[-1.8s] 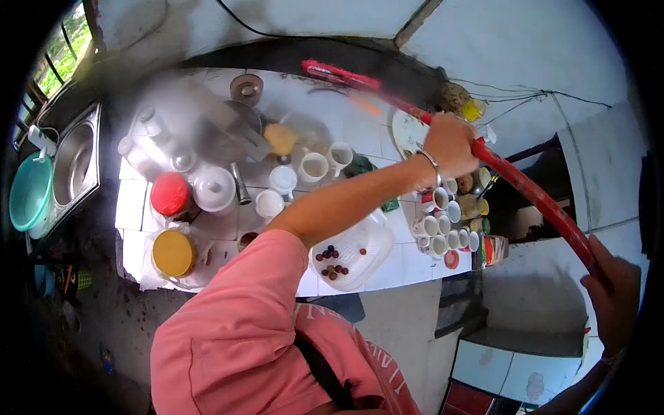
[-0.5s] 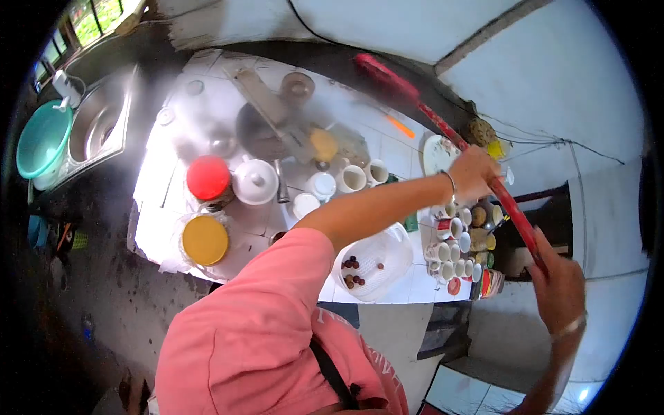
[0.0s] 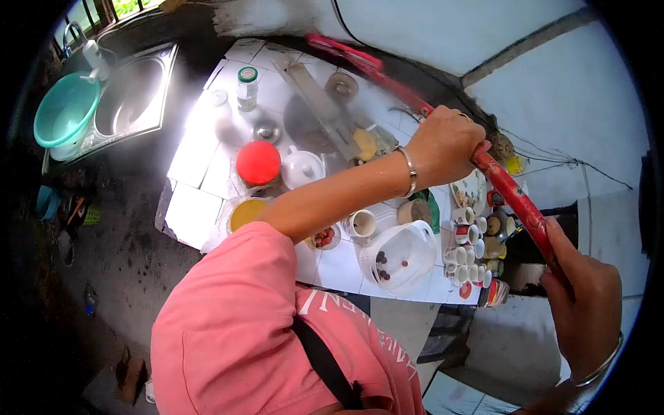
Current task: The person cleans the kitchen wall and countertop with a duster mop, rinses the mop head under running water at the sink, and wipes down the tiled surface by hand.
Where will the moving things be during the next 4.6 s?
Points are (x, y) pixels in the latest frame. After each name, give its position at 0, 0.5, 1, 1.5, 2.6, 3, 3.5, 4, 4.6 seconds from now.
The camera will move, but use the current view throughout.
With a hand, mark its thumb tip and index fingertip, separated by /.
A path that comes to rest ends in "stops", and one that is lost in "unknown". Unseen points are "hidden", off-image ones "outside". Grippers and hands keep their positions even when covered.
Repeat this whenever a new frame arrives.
red long-handled broom: (420, 106) (412, 102) (410, 127) (507, 201) (526, 186) (522, 184) (519, 201) (508, 190) (510, 184)
left hand: (484, 152)/(467, 153) (479, 155)/(465, 155) (476, 181)/(461, 182) (523, 245)/(518, 242) (524, 218)/(529, 202) (508, 227)/(515, 212) (519, 228)/(520, 220) (512, 219)/(513, 215) (518, 210)/(512, 206)
right hand: (552, 280)/(555, 221) (541, 281)/(544, 226) (527, 325)/(541, 278) (538, 316)/(547, 291) (546, 245)/(549, 228) (533, 234)/(535, 217) (546, 310)/(557, 291) (552, 319)/(562, 300) (556, 300)/(563, 280)

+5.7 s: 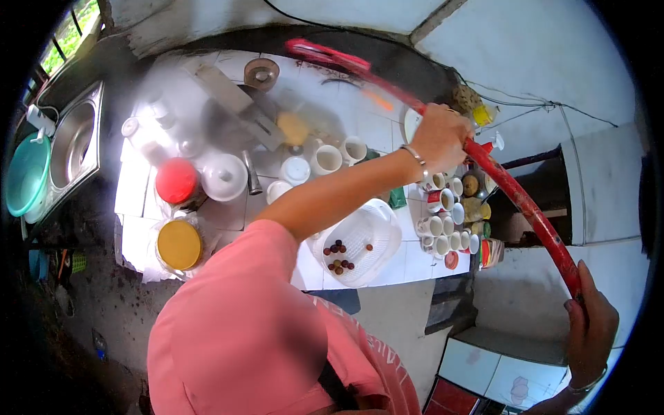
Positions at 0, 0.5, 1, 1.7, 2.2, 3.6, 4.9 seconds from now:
red long-handled broom: (418, 106) (368, 94) (423, 107) (338, 59) (317, 63) (247, 50) (157, 53)
left hand: (466, 146)/(462, 141) (432, 139)/(423, 134) (485, 157)/(480, 152) (421, 122)/(415, 110) (390, 103)/(388, 99) (350, 81)/(349, 78) (253, 56)/(257, 48)
right hand: (574, 305)/(583, 266) (566, 338)/(582, 283) (591, 359)/(608, 318) (600, 352)/(613, 306) (564, 311)/(582, 240) unknown

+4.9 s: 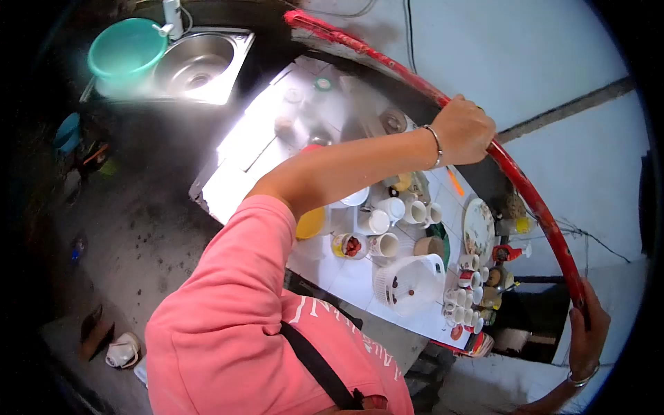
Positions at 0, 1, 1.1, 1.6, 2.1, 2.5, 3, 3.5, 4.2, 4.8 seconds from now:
red long-handled broom: (434, 95) (181, 98) (181, 93) (196, 90) (187, 95) (183, 116) (186, 116) (192, 116) (200, 116) (187, 107)
left hand: (477, 143)/(479, 140) (201, 234)/(206, 230) (190, 223)/(198, 216) (141, 41)/(148, 29) (153, 46)/(160, 35) (148, 46)/(155, 39) (148, 58)/(153, 56) (155, 63)/(161, 61) (171, 59)/(176, 58) (158, 40)/(169, 41)
right hand: (577, 313)/(584, 282) (173, 117)/(183, 120) (178, 114)/(187, 117) (190, 146)/(193, 152) (159, 151)/(161, 156) (166, 167)/(171, 172) (180, 166)/(186, 169) (183, 167)/(189, 170) (183, 175)/(188, 179) (179, 155)/(185, 158)

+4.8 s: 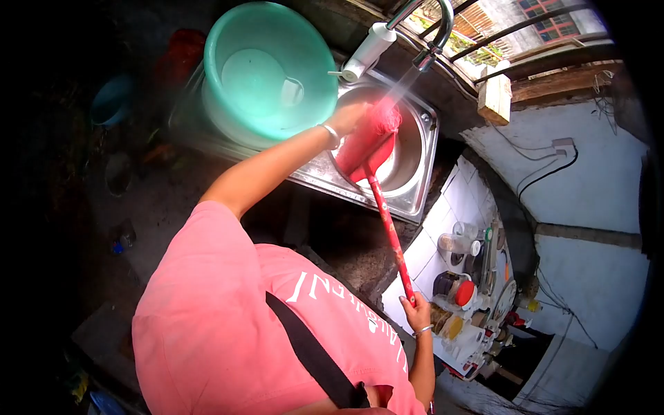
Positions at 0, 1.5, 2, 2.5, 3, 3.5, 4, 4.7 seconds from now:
red long-handled broom: (387, 220) (397, 225) (385, 226) (376, 228) (396, 226) (394, 234) (402, 231) (424, 240)
left hand: (365, 104)/(374, 109) (352, 107)/(354, 108) (387, 93)/(381, 98) (354, 87)/(355, 94) (349, 98)/(345, 104) (350, 117)/(347, 123) (357, 126)/(357, 126) (363, 119)/(363, 118)
right hand: (402, 299)/(410, 305) (384, 306)/(385, 306) (382, 300)/(385, 303) (383, 300)/(383, 305) (393, 301)/(394, 308) (395, 313)/(398, 317) (397, 314)/(400, 317) (406, 312)/(408, 317)

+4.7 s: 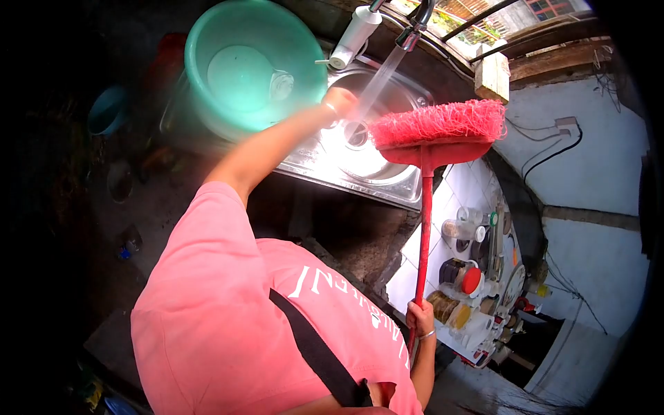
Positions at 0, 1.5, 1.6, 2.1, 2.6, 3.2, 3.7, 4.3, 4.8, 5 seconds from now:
red long-handled broom: (425, 228) (397, 212) (401, 208) (410, 211) (421, 210) (446, 230) (512, 292) (515, 321) (524, 309) (522, 298)
white faucet lever: (325, 61) (330, 62) (332, 59) (322, 55) (331, 49) stops
left hand: (354, 106)/(355, 105) (328, 73)/(328, 66) (326, 66)/(328, 62) (319, 60)/(306, 45) (352, 148)/(382, 120) (436, 254)/(439, 252) (506, 294)/(517, 294) (495, 340)/(498, 333) (525, 331)/(522, 327) (520, 328)/(517, 323)
right hand: (410, 304)/(412, 309) (399, 299)/(397, 303) (400, 300)/(397, 303) (402, 298)/(399, 307) (403, 284)/(405, 277) (423, 319)/(436, 306) (444, 396)/(444, 399) (499, 336)/(496, 340) (520, 295)/(529, 289) (513, 282)/(519, 278)

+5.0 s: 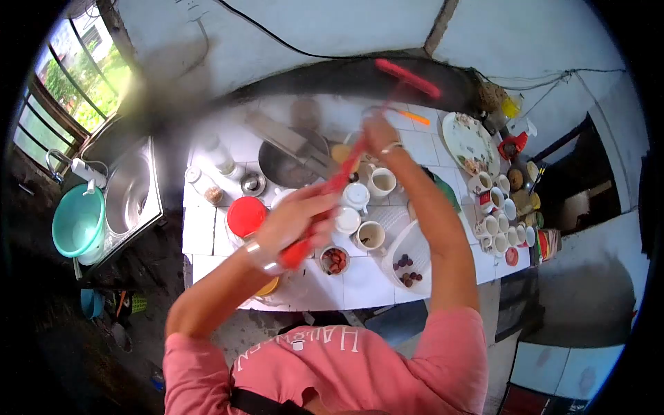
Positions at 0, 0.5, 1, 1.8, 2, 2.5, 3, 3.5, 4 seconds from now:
red long-handled broom: (358, 148) (327, 153) (408, 122) (360, 113) (389, 98) (359, 116) (406, 117) (313, 124) (314, 131)
left hand: (335, 202)/(339, 197) (282, 234)/(289, 217) (392, 154)/(387, 160) (315, 190)/(304, 199) (376, 115)/(377, 127) (334, 185)/(328, 195) (372, 153)/(371, 163) (211, 285)/(211, 275) (216, 249)/(215, 249)
right hand: (362, 145)/(363, 132) (331, 145)/(332, 137) (411, 106)/(416, 107) (353, 118)/(353, 111) (391, 87)/(394, 84) (350, 120)/(350, 114) (401, 110)/(407, 109) (305, 131)/(311, 126) (307, 138)/(314, 133)

